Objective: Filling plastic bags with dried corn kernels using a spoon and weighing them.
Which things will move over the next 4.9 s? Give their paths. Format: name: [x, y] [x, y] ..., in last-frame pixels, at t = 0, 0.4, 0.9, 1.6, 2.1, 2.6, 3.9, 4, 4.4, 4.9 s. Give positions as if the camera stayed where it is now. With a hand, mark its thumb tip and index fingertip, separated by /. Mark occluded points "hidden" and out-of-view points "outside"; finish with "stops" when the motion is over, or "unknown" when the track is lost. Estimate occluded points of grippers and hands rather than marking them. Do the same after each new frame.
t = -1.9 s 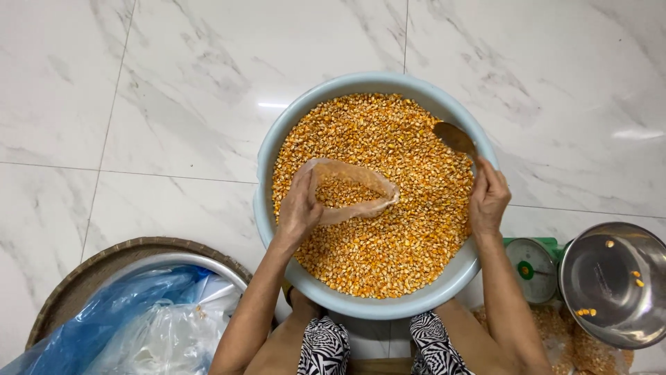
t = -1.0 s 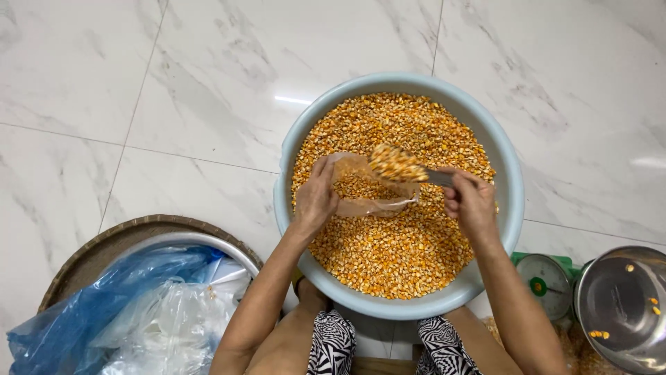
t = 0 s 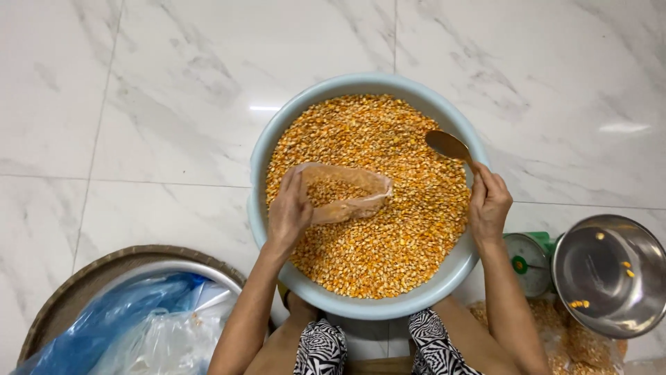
metal spoon: [456, 150] [432, 184] [424, 167] [351, 184] [400, 145] [410, 158] [347, 186] [348, 183] [378, 177] [439, 156]
left hand: [303, 201]/[298, 168] [303, 201]/[296, 168] [303, 200]/[299, 167] [302, 199]/[297, 165] [293, 188]/[297, 165] [296, 184]/[298, 180] [298, 189]/[294, 191] [295, 192]/[292, 192] [307, 191]/[300, 181] [291, 198]/[292, 197]
right hand: [476, 175]/[472, 162] [450, 191]/[441, 183] [462, 177]/[450, 172] [374, 182]/[365, 177] [431, 170]/[422, 161] [433, 164]/[425, 158] [369, 188]/[359, 184] [374, 188]/[364, 183] [413, 193]/[402, 183] [460, 178]/[455, 168]

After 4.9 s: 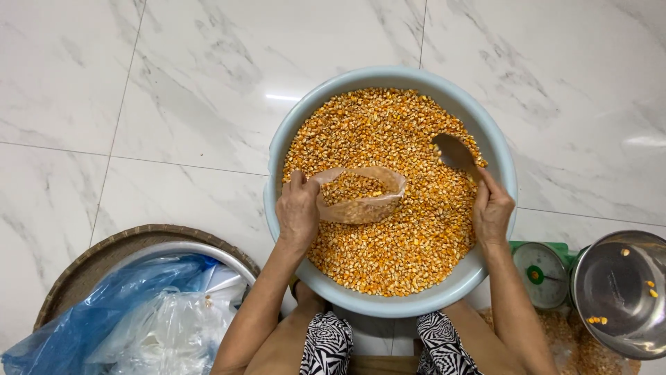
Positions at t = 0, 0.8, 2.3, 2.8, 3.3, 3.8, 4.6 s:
metal spoon: [461, 158] [425, 174] [436, 176] stops
clear plastic bag of corn: [358, 195] [357, 194] [355, 194] [352, 199] [373, 208] [638, 274] outside
left hand: [309, 192]/[309, 190] [311, 191]/[317, 165] [310, 197]/[312, 168] [323, 193]/[321, 180] [313, 197]/[318, 191] [595, 206]/[624, 188] outside
right hand: [481, 182]/[476, 171] [461, 183]/[449, 174] [461, 193]/[456, 183] [383, 193]/[391, 189] [435, 197]/[430, 203] outside outside

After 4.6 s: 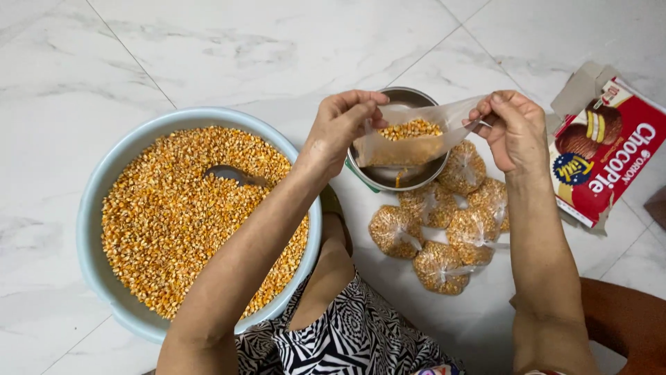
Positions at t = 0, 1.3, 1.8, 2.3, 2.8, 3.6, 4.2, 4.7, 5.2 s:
metal spoon: [237, 175] [234, 184] [264, 212] [260, 214] [357, 208] [409, 145] [449, 122] [409, 154] [367, 186]
clear plastic bag of corn: [408, 136] [418, 151] [419, 153] [417, 149] [397, 147] [397, 148] [392, 150] [394, 151] [393, 146]
left hand: [374, 104]/[384, 102] [389, 132]/[395, 130] [377, 133]/[384, 133] [376, 126]/[382, 128] [347, 134]/[356, 129] [363, 138]/[368, 128] [358, 136]/[365, 128] stops
right hand: [494, 97]/[492, 102] [246, 190]/[248, 181] [280, 195]/[279, 193] [305, 205]/[307, 205] [399, 192]/[389, 196] [438, 142]/[429, 140] [480, 167]/[471, 154] [288, 223]/[283, 221] [278, 210]/[285, 215]

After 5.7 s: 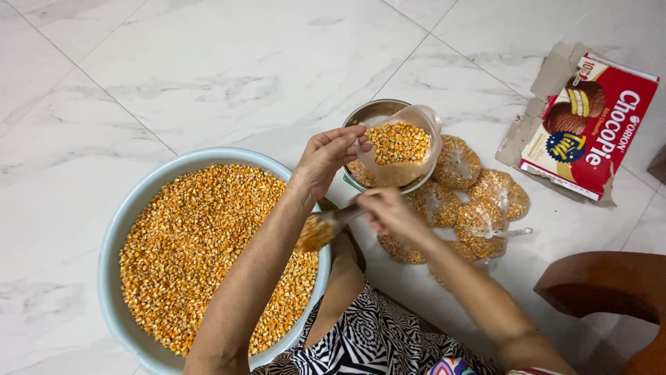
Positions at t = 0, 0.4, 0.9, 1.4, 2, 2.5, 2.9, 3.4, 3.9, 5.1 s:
metal spoon: [331, 221] [428, 157] [421, 139] [426, 130] [320, 229] [321, 260] [305, 242] stops
clear plastic bag of corn: [398, 148] [393, 150] [390, 152] [391, 153] [393, 150] [394, 149] [394, 148] [389, 145] [403, 147] [245, 254]
left hand: [353, 135]/[363, 131] [355, 136]/[363, 131] [357, 137]/[366, 133] [363, 141]/[370, 137] [370, 146]/[377, 137] [381, 151]/[386, 140] [352, 134]/[351, 125] [418, 146]/[402, 130] [390, 120]/[387, 132] [207, 282]/[217, 271]
right hand: [360, 199]/[353, 209] [477, 145]/[464, 149] [452, 132]/[442, 134] [461, 144]/[454, 135] [344, 239]/[336, 231] [322, 261]/[312, 236] [460, 171]/[461, 167] [417, 152]/[426, 136] [456, 109]/[454, 112] [279, 209]/[274, 209]

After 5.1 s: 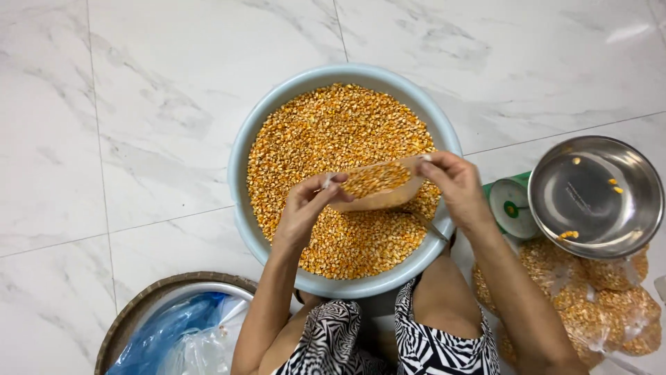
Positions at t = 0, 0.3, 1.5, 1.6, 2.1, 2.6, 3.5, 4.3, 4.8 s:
clear plastic bag of corn: [376, 184] [360, 184] [361, 187] [359, 185] [359, 186] [355, 181] [358, 188] [362, 182] [360, 182]
stainless steel bowl: [595, 197] [595, 197] [406, 84] [390, 82] [344, 82] [372, 70] [344, 137] [602, 126] [608, 173]
left hand: [336, 187]/[345, 183] [321, 191]/[327, 191] [325, 185]/[333, 183] [326, 185]/[333, 183] [326, 184]/[334, 176] [325, 185]/[334, 178] [322, 185]/[319, 168] [320, 186]/[317, 166] [318, 188]/[313, 165]
right hand: [423, 166]/[418, 163] [427, 174]/[420, 170] [436, 151]/[422, 151] [430, 144]/[414, 148] [392, 144]/[377, 146] [421, 131]/[407, 136] [408, 147]/[406, 159] [576, 189]/[583, 179] [591, 226]/[609, 218]

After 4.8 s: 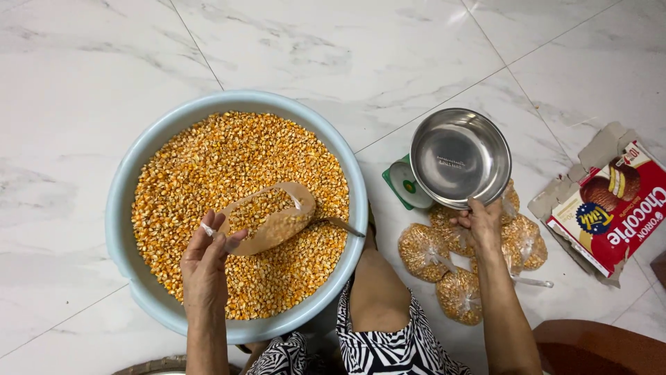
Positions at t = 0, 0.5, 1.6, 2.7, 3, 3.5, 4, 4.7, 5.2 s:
clear plastic bag of corn: [266, 218] [260, 217] [263, 221] [266, 237] [275, 235] [275, 227] [264, 216] [267, 221] [275, 225]
stainless steel bowl: [460, 158] [431, 178] stops
left hand: [221, 237]/[212, 214] [218, 232]/[209, 211] [259, 226]/[251, 204] [265, 224]/[266, 221] [263, 223]/[258, 216] [266, 215]/[261, 210] [250, 223]/[247, 218] [244, 230]/[255, 229] [254, 219]/[263, 225]
right hand: [470, 198]/[481, 188] [408, 223]/[408, 217] [268, 210]/[266, 208] [248, 216]/[240, 214] [257, 221]/[243, 219] [260, 215]/[245, 209] [275, 191]/[278, 189] [283, 186]/[277, 187] [277, 189]/[280, 194]

